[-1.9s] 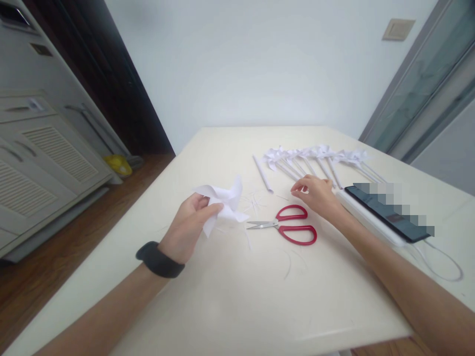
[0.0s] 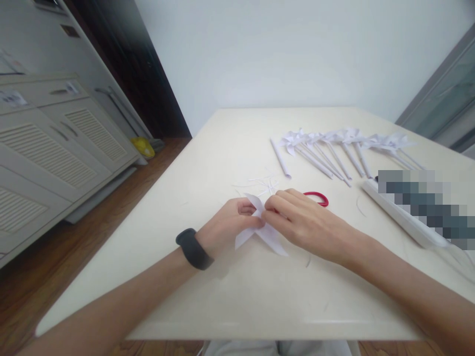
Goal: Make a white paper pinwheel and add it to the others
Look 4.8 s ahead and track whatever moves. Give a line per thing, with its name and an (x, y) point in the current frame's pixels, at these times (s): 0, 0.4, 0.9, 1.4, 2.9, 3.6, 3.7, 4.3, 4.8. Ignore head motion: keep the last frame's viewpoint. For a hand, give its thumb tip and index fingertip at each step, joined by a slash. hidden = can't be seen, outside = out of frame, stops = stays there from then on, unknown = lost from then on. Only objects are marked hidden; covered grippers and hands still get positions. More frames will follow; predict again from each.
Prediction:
white paper pinwheel head: (260, 223) (261, 224) (260, 224) (258, 226) (265, 205) (266, 202) (271, 200) (248, 183) (219, 167)
rolled white paper stick: (280, 158) (280, 158) (280, 158) (280, 158) (280, 158) (280, 158) (280, 158) (280, 158) (276, 149)
left hand: (265, 225)/(277, 211) (264, 228)/(274, 216) (267, 228)/(277, 213) (266, 229)/(277, 213) (273, 206)/(272, 190) (274, 208)/(270, 188) (274, 208)/(267, 185) (248, 179)/(245, 165) (219, 154)/(226, 137)
right hand: (275, 216)/(275, 226) (278, 217)/(273, 223) (283, 215)/(276, 224) (282, 218)/(276, 229) (283, 200)/(281, 205) (281, 203)/(277, 201) (278, 205)/(277, 190) (301, 155)/(302, 164) (302, 165)/(302, 168)

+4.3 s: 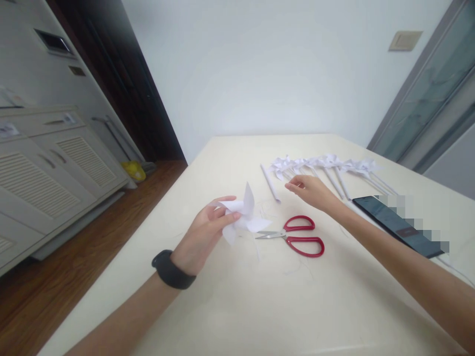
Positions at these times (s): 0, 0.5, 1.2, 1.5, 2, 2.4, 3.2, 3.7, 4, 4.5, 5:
white paper pinwheel head: (243, 215) (217, 203) (210, 192) (209, 192) (229, 209) (237, 219) (188, 186) (194, 193) (195, 194) (201, 195) (202, 195)
rolled white paper stick: (270, 184) (266, 179) (266, 199) (266, 200) (270, 201) (277, 193) (274, 208) stops
left hand: (242, 212)/(239, 198) (218, 192)/(223, 176) (203, 189)/(200, 173) (202, 188)/(200, 174) (223, 205)/(226, 191) (232, 215)/(234, 205) (188, 187)/(186, 174) (190, 194)/(187, 177) (192, 195)/(190, 179) (198, 194)/(197, 181) (198, 195)/(198, 182)
right hand: (288, 184)/(290, 191) (290, 191)/(291, 194) (299, 215)/(302, 221) (298, 216)/(302, 222) (293, 214)/(290, 226) (295, 209)/(285, 217) (304, 226)/(299, 240) (303, 222)/(306, 238) (303, 221)/(305, 234) stops

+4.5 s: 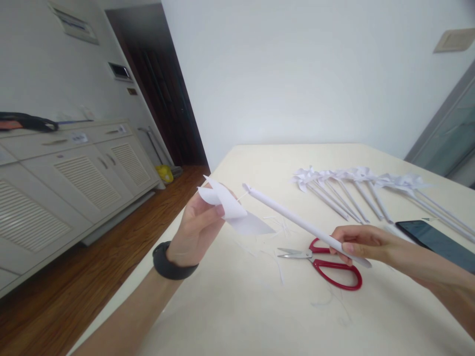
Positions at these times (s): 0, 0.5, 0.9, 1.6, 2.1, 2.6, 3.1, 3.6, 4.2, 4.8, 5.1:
white paper pinwheel head: (231, 208) (231, 208) (234, 209) (240, 208) (239, 210) (238, 208) (238, 204) (238, 202) (230, 205) (226, 198) (228, 196)
rolled white paper stick: (305, 225) (305, 227) (304, 230) (304, 233) (304, 235) (303, 235) (306, 237) (305, 237) (301, 241) (297, 241) (292, 250)
left hand: (227, 206)/(227, 192) (228, 208)/(228, 193) (230, 208)/(230, 194) (234, 206)/(237, 191) (234, 205)/(235, 190) (236, 202)/(235, 188) (224, 194)/(238, 185) (221, 200)/(236, 186) (235, 204)/(238, 189) (235, 205)/(234, 194) (236, 201)/(239, 191)
right hand: (339, 245)/(342, 260) (340, 247)/(342, 259) (341, 248)/(341, 258) (341, 253)/(340, 261) (340, 255)/(342, 266) (338, 252)/(335, 263) (336, 252)/(335, 265) (338, 250)/(338, 273) (334, 253)/(327, 272) (331, 253)/(325, 278) (327, 244)/(326, 258)

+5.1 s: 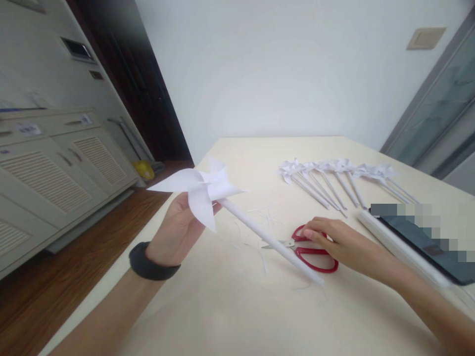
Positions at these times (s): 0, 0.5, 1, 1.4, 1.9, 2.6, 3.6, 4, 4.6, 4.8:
white paper pinwheel head: (203, 189) (206, 189) (227, 191) (233, 187) (231, 199) (228, 206) (308, 162) (316, 168) (315, 171) (314, 172)
rolled white paper stick: (270, 240) (269, 249) (283, 257) (280, 241) (281, 242) (283, 246) (337, 207) (340, 198) (342, 203) (342, 204)
left hand: (212, 194)/(215, 184) (213, 193)/(218, 181) (228, 204)/(232, 194) (234, 208)/(233, 206) (233, 209)/(238, 202) (226, 208)/(231, 201) (242, 222)/(244, 221) (243, 224)/(245, 223) (243, 221)/(248, 225) (244, 219)/(246, 238)
right hand: (306, 232)/(306, 246) (342, 210)/(356, 228) (284, 271)/(275, 261) (281, 252)/(275, 262) (283, 252)/(276, 262) (283, 255)/(278, 264) (326, 201)/(324, 213) (330, 201)/(330, 197) unknown

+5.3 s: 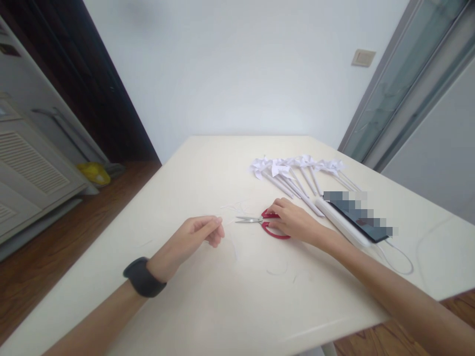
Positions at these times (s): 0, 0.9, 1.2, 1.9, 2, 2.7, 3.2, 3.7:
left hand: (224, 221)/(223, 240) (228, 225)/(225, 242) (229, 223)/(225, 240) (228, 226)/(225, 242) stops
right hand: (271, 223)/(267, 217) (322, 199)/(310, 192) (383, 211)/(377, 211) (382, 211)/(376, 211) (380, 210)/(374, 211) (377, 210)/(370, 214) (375, 210)/(367, 214) (372, 210)/(363, 214)

